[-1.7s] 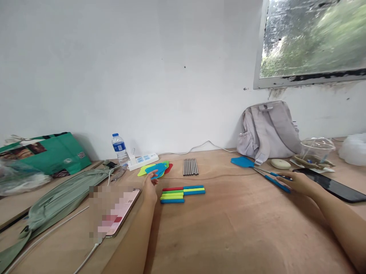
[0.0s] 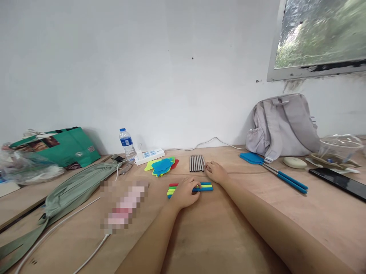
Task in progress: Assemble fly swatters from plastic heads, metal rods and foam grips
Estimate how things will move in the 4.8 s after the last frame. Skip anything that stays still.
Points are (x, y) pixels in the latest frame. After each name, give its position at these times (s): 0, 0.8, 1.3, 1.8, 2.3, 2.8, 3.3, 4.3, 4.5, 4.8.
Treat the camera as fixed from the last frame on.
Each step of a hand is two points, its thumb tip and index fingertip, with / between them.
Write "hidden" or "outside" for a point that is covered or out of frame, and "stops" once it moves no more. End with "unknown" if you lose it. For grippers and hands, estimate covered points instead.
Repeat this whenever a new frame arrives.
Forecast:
blue foam grip: (203, 190) (205, 191) (204, 180) (198, 176) (197, 178) (197, 179) (203, 179) (201, 172) (209, 173) (236, 171)
telescopic metal rod: (204, 162) (211, 164) (227, 159) (218, 164) (215, 166) (212, 169) (212, 170) (209, 158) (216, 157) (238, 161)
left hand: (197, 193)/(201, 190) (202, 194)/(205, 191) (202, 183)/(204, 181) (196, 179)/(198, 175) (196, 180)/(198, 177) (197, 181)/(199, 178) (204, 181)/(204, 182) (199, 179)/(198, 175) (172, 173)/(173, 169) (159, 178)/(164, 164)
right hand: (207, 169)/(205, 169) (213, 167)/(215, 166) (222, 158)/(224, 160) (219, 156)/(215, 165) (211, 164)/(208, 166) (212, 158)/(218, 163) (218, 156)/(222, 165) (204, 151)/(205, 161) (214, 150)/(218, 161) (234, 159)/(239, 162)

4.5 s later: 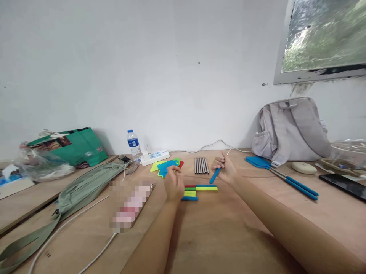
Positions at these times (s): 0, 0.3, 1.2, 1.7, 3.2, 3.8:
blue foam grip: (215, 175) (241, 174) (245, 176) (243, 187) (234, 196) (230, 194)
telescopic metal rod: (222, 160) (244, 164) (246, 162) (228, 177) (218, 186) (214, 185)
blue swatter head: (167, 167) (169, 166) (171, 166) (175, 159) (193, 166) (187, 167)
left hand: (178, 174)/(179, 170) (165, 179)/(169, 166) (164, 171)/(167, 168) (183, 170)/(178, 170) (206, 177)/(201, 174) (210, 178)/(208, 180)
right hand: (220, 152)/(224, 163) (239, 162)/(245, 165) (245, 166)/(243, 163) (232, 186)/(224, 179) (223, 191)/(223, 194) (221, 192)/(214, 188)

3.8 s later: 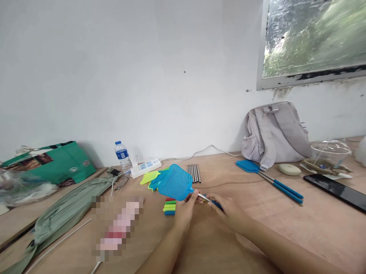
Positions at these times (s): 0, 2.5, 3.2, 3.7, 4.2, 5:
blue foam grip: (220, 206) hidden (277, 170) (273, 180) (270, 183) (278, 179)
telescopic metal rod: (204, 198) (207, 184) (203, 179) (197, 188) (193, 192) (197, 187)
blue swatter head: (176, 182) (117, 187) (114, 190) (107, 201) (95, 203) (104, 196)
left hand: (199, 191)/(198, 192) (139, 186)/(136, 185) (135, 186)/(133, 186) (117, 201)/(127, 193) (107, 199)/(116, 197) (125, 190)/(128, 193)

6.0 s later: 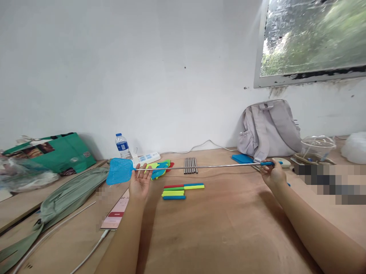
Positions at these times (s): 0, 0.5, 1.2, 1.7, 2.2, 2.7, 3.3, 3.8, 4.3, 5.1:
blue foam grip: (267, 164) (273, 162) (284, 168) (283, 171) (261, 174) (232, 178) (214, 185) (213, 199) (261, 168) (275, 178)
telescopic metal rod: (197, 167) (200, 167) (204, 173) (203, 174) (199, 175) (194, 176) (191, 180) (196, 185) (247, 162) (257, 168)
blue swatter head: (120, 171) (124, 173) (120, 179) (117, 180) (134, 175) (155, 174) (167, 174) (173, 167) (229, 153) (241, 159)
left hand: (134, 170)/(140, 166) (126, 175)/(134, 166) (117, 179)/(122, 169) (115, 180)/(118, 169) (133, 176)/(135, 168) (154, 177)/(157, 170) (168, 175)/(171, 169) (181, 175)/(179, 171) (162, 171)/(165, 171) (159, 174)/(161, 175)
right hand: (271, 160)/(269, 162) (285, 160)/(277, 160) (297, 165)/(289, 165) (297, 168)/(288, 170) (282, 171)/(265, 173) (246, 173)/(236, 178) (227, 184)/(216, 186) (210, 203)/(209, 198) (254, 168)/(252, 166) (239, 177)/(234, 175)

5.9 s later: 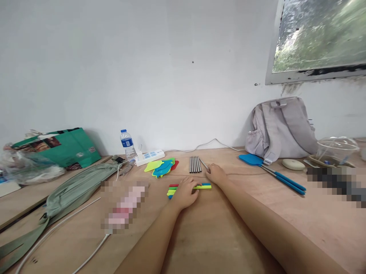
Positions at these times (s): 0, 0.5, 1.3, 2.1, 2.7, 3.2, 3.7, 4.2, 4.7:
yellow foam grip: (201, 187) (202, 187) (203, 186) (216, 193) (220, 195) (216, 186) (216, 185) (216, 181) (220, 176)
telescopic metal rod: (204, 165) (212, 170) (233, 181) (243, 193) (247, 195) (248, 188) (247, 185) (246, 183) (243, 180)
yellow swatter head: (153, 165) (153, 165) (153, 165) (153, 165) (153, 165) (153, 165) (155, 165) (166, 168) (173, 165)
blue swatter head: (164, 167) (164, 167) (164, 167) (164, 167) (164, 167) (164, 167) (164, 167) (177, 167) (182, 172)
left hand: (197, 191)/(203, 187) (196, 190)/(202, 186) (200, 190)/(203, 186) (216, 198)/(216, 192) (220, 201)/(220, 195) (159, 173)/(164, 165) (162, 171)/(159, 163) (164, 176)/(168, 167) (171, 171)/(175, 166)

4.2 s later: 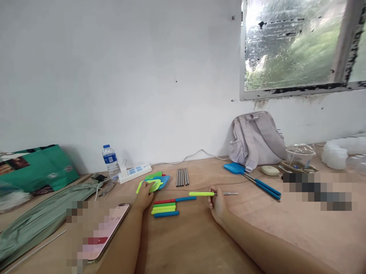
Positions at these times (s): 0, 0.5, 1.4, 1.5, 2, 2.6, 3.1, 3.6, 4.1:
telescopic metal rod: (226, 193) (225, 190) (196, 191) (195, 192) (200, 197) (194, 197) (195, 192) (198, 187) (193, 195)
yellow swatter head: (148, 185) (152, 181) (172, 202) (171, 202) (173, 208) (158, 199) (159, 197) (148, 192) (127, 197)
blue swatter head: (162, 182) (163, 188) (147, 190) stops
left hand: (150, 192)/(155, 182) (155, 187)/(160, 181) (182, 196)/(177, 189) (182, 195)/(177, 189) (189, 202)/(186, 195) (190, 201)/(186, 198) (184, 197)/(185, 195) (177, 192)/(179, 189) (188, 199)/(190, 194)
right hand: (212, 188)/(211, 193) (208, 188)/(210, 188) (206, 196)/(200, 191) (206, 196)/(200, 191) (208, 198)/(205, 194) (197, 199)/(198, 199) (206, 193)/(206, 191) (215, 187)/(216, 186) (201, 197)/(203, 198)

